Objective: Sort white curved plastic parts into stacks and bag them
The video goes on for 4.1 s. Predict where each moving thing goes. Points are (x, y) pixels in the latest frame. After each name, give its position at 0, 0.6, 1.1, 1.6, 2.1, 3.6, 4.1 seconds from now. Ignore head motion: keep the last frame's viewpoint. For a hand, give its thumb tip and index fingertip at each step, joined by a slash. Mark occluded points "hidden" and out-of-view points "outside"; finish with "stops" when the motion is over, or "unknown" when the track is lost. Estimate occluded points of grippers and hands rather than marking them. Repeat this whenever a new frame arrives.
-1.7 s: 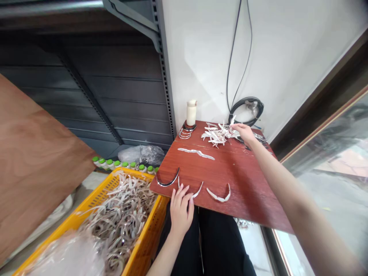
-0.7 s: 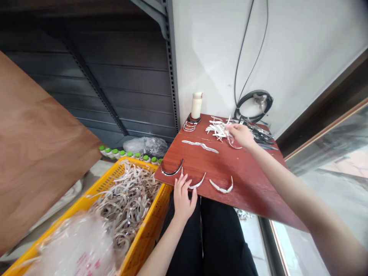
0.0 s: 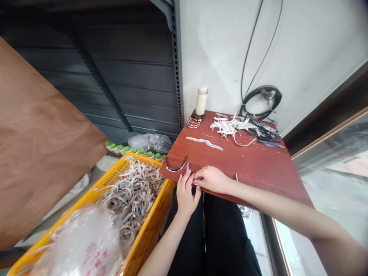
white curved plastic part: (244, 145) (240, 143) (226, 145) (199, 170) (194, 175) hidden hidden
white curved plastic part: hidden hidden hidden hidden hidden (245, 139) (240, 157)
right hand: (195, 180)/(194, 184) (238, 143)/(239, 148) (227, 146)/(230, 143) (205, 168)/(201, 166) (196, 175)/(197, 180) (249, 128)/(249, 127) (247, 159)/(245, 158)

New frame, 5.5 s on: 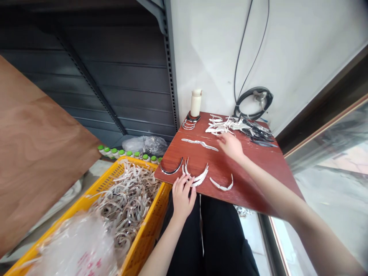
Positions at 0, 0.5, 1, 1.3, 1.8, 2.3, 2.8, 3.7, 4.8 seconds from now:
white curved plastic part: hidden hidden (225, 129) (222, 130) (222, 157) (222, 187) (223, 190) stops
white curved plastic part: hidden hidden hidden hidden hidden hidden hidden (235, 113) (191, 172)
right hand: (219, 141)/(217, 139) (224, 134)/(222, 132) (225, 129)/(224, 128) (219, 131)/(220, 130) (229, 161)/(226, 162) (226, 191)/(225, 187) (228, 151)/(227, 152) (234, 117)/(235, 119) (193, 172)/(196, 174)

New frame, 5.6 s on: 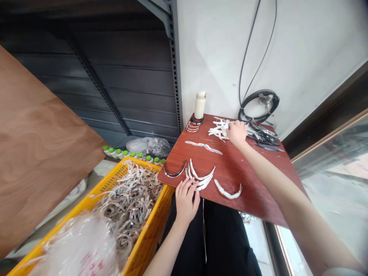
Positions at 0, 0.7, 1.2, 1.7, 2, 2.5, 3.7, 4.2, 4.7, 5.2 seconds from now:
white curved plastic part: (230, 125) (233, 117) (233, 116) (200, 175) (196, 174) (198, 174) hidden hidden hidden hidden
small clear plastic bag: hidden hidden hidden hidden hidden hidden hidden hidden (85, 262) (111, 250)
left hand: (196, 192)/(198, 183) (196, 192)/(198, 183) (196, 192)/(198, 183) (196, 192)/(198, 183) (196, 192)/(198, 183) (196, 192)/(198, 183) (197, 198)/(196, 183) (101, 256)/(87, 256) (89, 267)/(85, 272) (93, 245)/(97, 254)
right hand: (228, 128)/(229, 128) (241, 118)/(243, 120) (225, 119)/(226, 122) (205, 168)/(204, 164) (198, 176)/(201, 176) (199, 164)/(202, 168) (202, 190)/(199, 187) (201, 201)/(197, 191) (190, 223)/(184, 218) (155, 249)/(156, 226)

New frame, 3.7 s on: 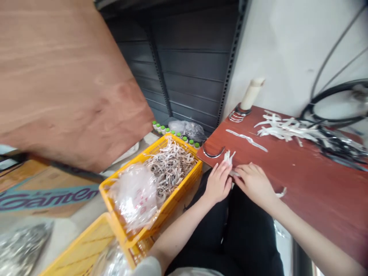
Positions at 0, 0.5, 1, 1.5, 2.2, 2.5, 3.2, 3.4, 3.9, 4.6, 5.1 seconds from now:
small clear plastic bag: hidden hidden (138, 192) (156, 191) (187, 190) (199, 195) (198, 192) (197, 188) (202, 188) stops
left hand: (230, 181)/(232, 167) (146, 194)/(139, 190) (140, 196)/(137, 198) (148, 182)/(148, 189) (202, 203)/(200, 197) (208, 203)/(209, 205) (205, 205)/(205, 200) (202, 206)/(205, 204) (197, 202)/(204, 196) stops
right hand: (236, 175)/(233, 172) (235, 183)/(233, 174) (221, 196)/(217, 190) (187, 202)/(188, 189) (198, 206)/(202, 213) (206, 208)/(210, 215) (210, 195)/(214, 205) (210, 195)/(212, 201) (227, 176)/(231, 166) (229, 175)/(230, 174) (228, 175)/(231, 172)

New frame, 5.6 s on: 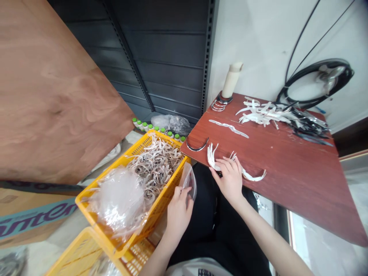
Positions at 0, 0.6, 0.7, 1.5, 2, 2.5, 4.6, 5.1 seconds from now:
stack of white curved plastic parts: (217, 167) (205, 212) (207, 211) (201, 196) (202, 198) (196, 196) hidden hidden
left hand: (188, 198)/(192, 189) (191, 199)/(190, 187) (191, 199)/(189, 185) (201, 211)/(197, 189) (198, 215)/(200, 193) (196, 211)/(200, 192) unknown
right hand: (213, 168)/(214, 165) (208, 214)/(207, 216) (210, 212)/(210, 216) (209, 193)/(211, 185) (206, 184)/(210, 191) (198, 198)/(200, 199) (205, 197)/(200, 195) (233, 183)/(226, 180)

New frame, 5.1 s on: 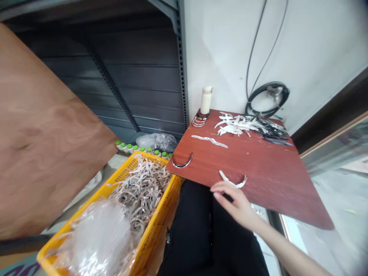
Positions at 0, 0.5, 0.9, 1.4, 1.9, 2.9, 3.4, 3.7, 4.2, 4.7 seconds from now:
white curved plastic part: hidden (229, 129) (227, 129) (217, 147) (206, 174) (207, 181) (202, 181) (208, 180) stops
white curved plastic part: hidden hidden hidden hidden hidden (210, 142) (201, 179) (208, 179) stops
right hand: (217, 195)/(212, 193) (231, 131)/(231, 131) (231, 128)/(232, 131) (214, 142)/(216, 145) (208, 144)/(210, 146) (211, 142)/(212, 141) (204, 177)/(200, 176) (218, 146)/(216, 144) (232, 128)/(230, 127) (233, 125)/(234, 125)

